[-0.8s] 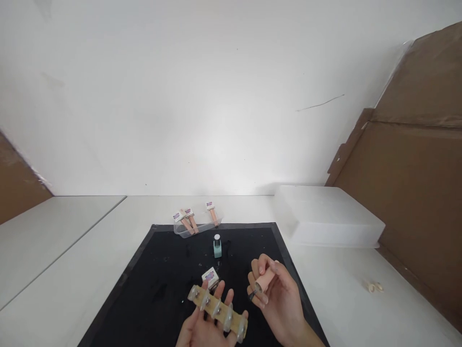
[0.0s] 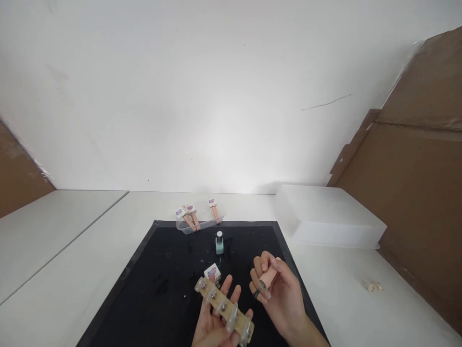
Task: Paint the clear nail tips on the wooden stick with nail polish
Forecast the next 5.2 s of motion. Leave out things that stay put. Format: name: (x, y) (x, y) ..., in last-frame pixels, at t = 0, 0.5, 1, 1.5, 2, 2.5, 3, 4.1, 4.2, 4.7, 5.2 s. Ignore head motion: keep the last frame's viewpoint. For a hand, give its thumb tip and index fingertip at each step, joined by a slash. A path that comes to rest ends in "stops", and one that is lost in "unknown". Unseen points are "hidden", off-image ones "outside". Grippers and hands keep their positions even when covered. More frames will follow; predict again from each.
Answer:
wooden stick with clear nail tips: (224, 308) (224, 306) (228, 309) (228, 310) (229, 310) (228, 311) (227, 314) (228, 312) stops
nail polish brush with pink cap: (268, 278) (270, 278) (274, 282) (273, 283) (268, 292) (264, 294) (267, 285) (264, 312) (265, 309) (270, 301) (261, 310)
left hand: (224, 322)/(210, 277) (224, 320)/(212, 283) (228, 316)/(218, 289) (228, 317)/(216, 288) (228, 316)/(219, 287) (229, 318)/(216, 287) (227, 317)/(210, 280) (236, 313)/(210, 283) (237, 314)/(211, 283) (238, 318)/(211, 286) (241, 319)/(215, 284)
right hand: (271, 254)/(268, 272) (273, 254)/(271, 272) (269, 262)/(276, 282) (267, 263)/(272, 281) (261, 275)/(267, 292) (258, 277)/(263, 295) (261, 261)/(268, 281) (246, 304)/(265, 322) (247, 299)/(266, 316) (252, 285)/(269, 309) (240, 299)/(259, 323)

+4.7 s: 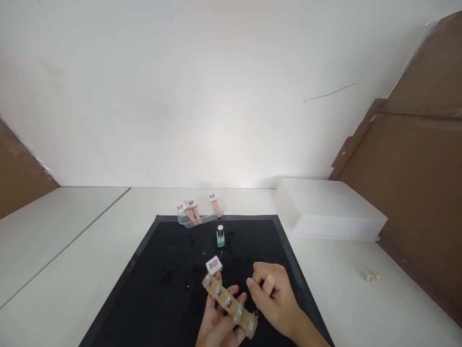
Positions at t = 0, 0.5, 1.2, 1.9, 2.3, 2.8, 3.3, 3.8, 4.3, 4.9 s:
nail polish brush with pink cap: (265, 292) (256, 300) (263, 296) (262, 290) (255, 294) (252, 296) (253, 292) (253, 289) stops
right hand: (247, 277)/(264, 300) (236, 290)/(253, 312) (245, 285)/(263, 306) (247, 278)/(264, 297) (237, 288)/(253, 303) (238, 291)/(260, 303) (241, 286)/(262, 299) (242, 282)/(262, 297) stops

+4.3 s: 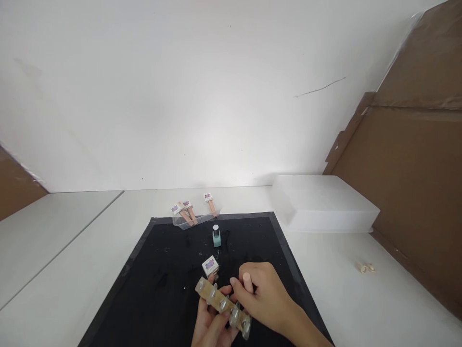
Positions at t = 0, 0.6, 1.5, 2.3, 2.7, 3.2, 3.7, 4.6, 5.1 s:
nail polish brush with pink cap: (248, 286) (249, 287) (246, 302) (247, 302) (248, 298) (249, 293) (249, 292) (248, 295) (248, 300)
right hand: (237, 279)/(256, 292) (237, 278)/(256, 294) (235, 304)/(245, 315) (236, 303)/(249, 313) (236, 295)/(256, 302) (238, 291)/(256, 300) (239, 288)/(257, 296) (236, 293)/(256, 303) (235, 299)/(252, 310)

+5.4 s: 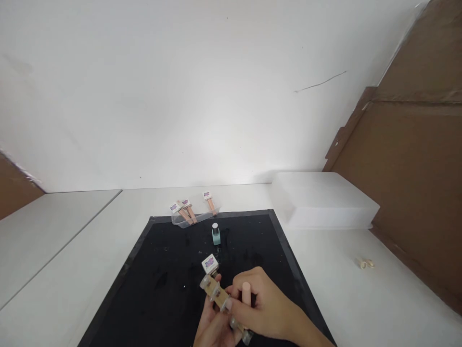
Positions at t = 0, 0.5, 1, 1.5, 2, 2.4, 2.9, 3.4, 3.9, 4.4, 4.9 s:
nail polish brush with pink cap: (246, 301) (249, 304) (247, 296) (249, 291) (248, 291) (254, 295) (247, 301) (248, 294) (248, 300) (250, 295) (250, 299)
right hand: (236, 304)/(244, 318) (235, 308)/(240, 322) (234, 294)/(252, 306) (238, 289)/(257, 298) (237, 287)/(255, 298) (234, 289)/(255, 304) (238, 303)/(254, 310) (238, 291)/(256, 300) (235, 301)/(252, 315) (237, 291)/(254, 304) (236, 298)/(255, 307)

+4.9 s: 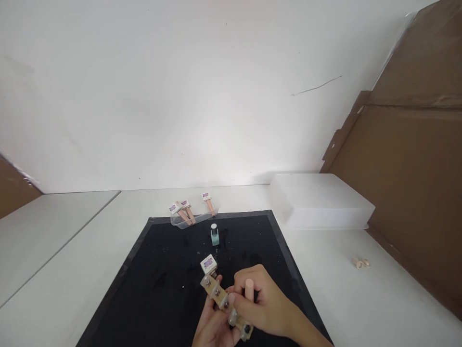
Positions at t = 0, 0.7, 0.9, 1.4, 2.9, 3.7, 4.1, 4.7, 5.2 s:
right hand: (236, 297)/(254, 305) (237, 303)/(245, 314) (237, 303)/(246, 315) (236, 306)/(245, 315) (235, 310)/(245, 318) (242, 285)/(259, 294) (241, 283)/(258, 294) (233, 298)/(253, 310) (239, 284)/(258, 296)

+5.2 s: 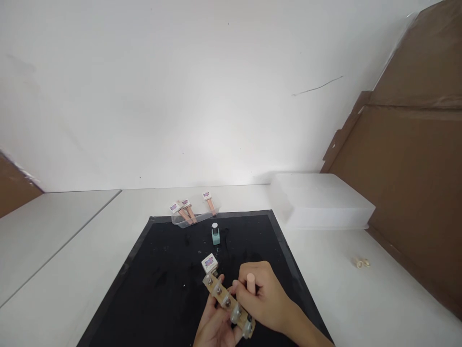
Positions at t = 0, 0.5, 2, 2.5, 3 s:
nail polish brush with pink cap: (250, 290) (253, 294) (253, 284) (258, 271) (260, 272)
right hand: (239, 282)/(258, 294) (237, 285)/(253, 300) (238, 273)/(249, 289) (243, 254)/(253, 272) (246, 252)/(254, 275)

